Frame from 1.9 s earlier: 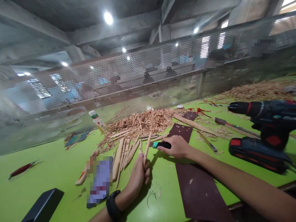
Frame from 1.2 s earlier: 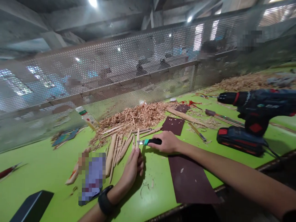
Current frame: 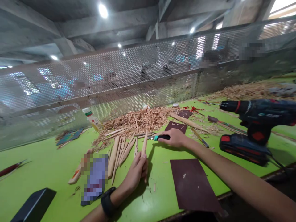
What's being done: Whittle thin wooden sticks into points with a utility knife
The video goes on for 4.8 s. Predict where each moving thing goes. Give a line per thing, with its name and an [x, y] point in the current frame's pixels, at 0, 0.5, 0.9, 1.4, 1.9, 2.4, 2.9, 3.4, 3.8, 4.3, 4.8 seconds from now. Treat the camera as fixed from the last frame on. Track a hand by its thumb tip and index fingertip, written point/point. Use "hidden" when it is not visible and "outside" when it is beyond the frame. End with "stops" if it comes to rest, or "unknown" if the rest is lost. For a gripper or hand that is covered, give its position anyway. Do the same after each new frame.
black and green utility knife: [161, 138] [157, 143] [157, 146] [156, 146] [157, 146] [157, 146] [157, 145] [157, 145] stops
left hand: [149, 154]/[146, 161] [142, 149]/[146, 156] [142, 150]/[145, 156] [140, 149]/[145, 157] [140, 149]/[142, 161] [141, 150]/[143, 160] [140, 149]/[143, 159] [142, 150]/[144, 160] [142, 151]/[144, 160] [145, 153]/[143, 161] [147, 154]/[146, 162]
right hand: [159, 139]/[159, 136] [155, 146]/[158, 145] [155, 149]/[159, 148] [154, 150]/[159, 149] [155, 150]/[159, 148] [155, 150]/[159, 148] [155, 149]/[159, 147] [155, 149]/[159, 148] stops

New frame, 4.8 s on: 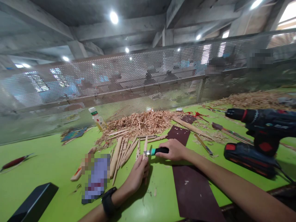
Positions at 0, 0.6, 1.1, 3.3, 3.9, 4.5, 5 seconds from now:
black and green utility knife: [158, 150] [158, 151] [157, 154] [163, 131] [168, 132] [165, 139] [166, 137]
thin pointed wooden stick: [145, 152] [146, 152] [144, 151] hidden [149, 145] [143, 147] [143, 150]
right hand: [156, 154]/[161, 153] [156, 154]/[160, 153] [155, 157]/[160, 157] [162, 133]/[165, 133] [161, 138]/[165, 141] [158, 146]/[159, 145] [159, 141]/[163, 145]

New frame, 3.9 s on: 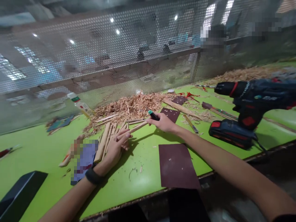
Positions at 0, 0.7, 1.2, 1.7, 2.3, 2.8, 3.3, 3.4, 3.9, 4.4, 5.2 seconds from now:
black and green utility knife: [154, 115] [150, 122] [152, 120] [152, 121] [142, 143] [150, 126] [146, 129] [144, 135] [145, 137] [146, 119] [141, 130]
thin pointed wooden stick: [133, 129] [126, 133] [126, 135] [142, 151] [139, 147] stops
tapered wooden stick: hidden hidden hidden hidden hidden [121, 128] [131, 131] [129, 132] [125, 131] [123, 125] [128, 127]
left hand: [131, 135]/[131, 131] [130, 136]/[131, 131] [132, 136]/[133, 133] [137, 151]/[145, 147] [123, 136]/[124, 138] [123, 131]/[123, 137] [133, 132]/[135, 133] [132, 131]/[133, 132] [126, 129]/[127, 130] [129, 128]/[129, 129] [133, 134]/[131, 137]
right hand: [145, 122]/[150, 124] [142, 130]/[145, 129] [144, 125]/[149, 129] [149, 125]/[151, 124] [140, 148]/[140, 147] [145, 131]/[148, 130] [140, 135]/[144, 133] [139, 141]/[140, 136] [147, 141]/[143, 137] [141, 125]/[148, 124] [137, 134]/[136, 129]

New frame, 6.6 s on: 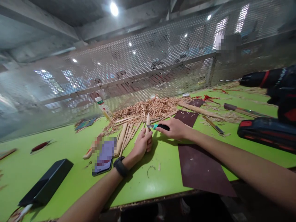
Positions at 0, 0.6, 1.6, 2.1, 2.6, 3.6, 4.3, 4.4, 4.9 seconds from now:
black and green utility knife: [160, 126] [166, 118] [159, 127] [158, 127] [158, 126] [157, 124] [158, 129] stops
right hand: [157, 129]/[156, 127] [163, 119]/[163, 120] [156, 130]/[155, 129] [156, 130]/[153, 126] [156, 130]/[153, 126] [155, 128]/[154, 124] [155, 132]/[154, 132] [155, 132]/[153, 132] [155, 132]/[153, 129]

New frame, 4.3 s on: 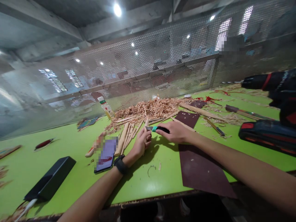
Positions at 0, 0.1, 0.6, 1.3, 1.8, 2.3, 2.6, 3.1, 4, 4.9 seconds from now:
black and green utility knife: [159, 129] [159, 129] [158, 129] [160, 127] [158, 129] [159, 128] [159, 130] [161, 123] [160, 127] [159, 130]
right hand: [156, 132]/[155, 132] [156, 132]/[154, 132] [157, 132]/[154, 129] [157, 130]/[155, 128] [156, 132]/[153, 128] [157, 131]/[155, 129] [156, 133]/[154, 132] [158, 126]/[157, 123] [157, 129]/[156, 127] [157, 134]/[153, 130]

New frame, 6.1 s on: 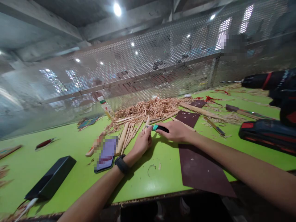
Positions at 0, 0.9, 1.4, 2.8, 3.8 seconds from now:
black and green utility knife: [159, 128] [160, 128] [158, 126] [160, 127] [162, 119]
right hand: [157, 131]/[154, 126] [158, 131]/[155, 128] [156, 130]/[155, 125] [158, 130]/[157, 127] [162, 122]/[161, 120]

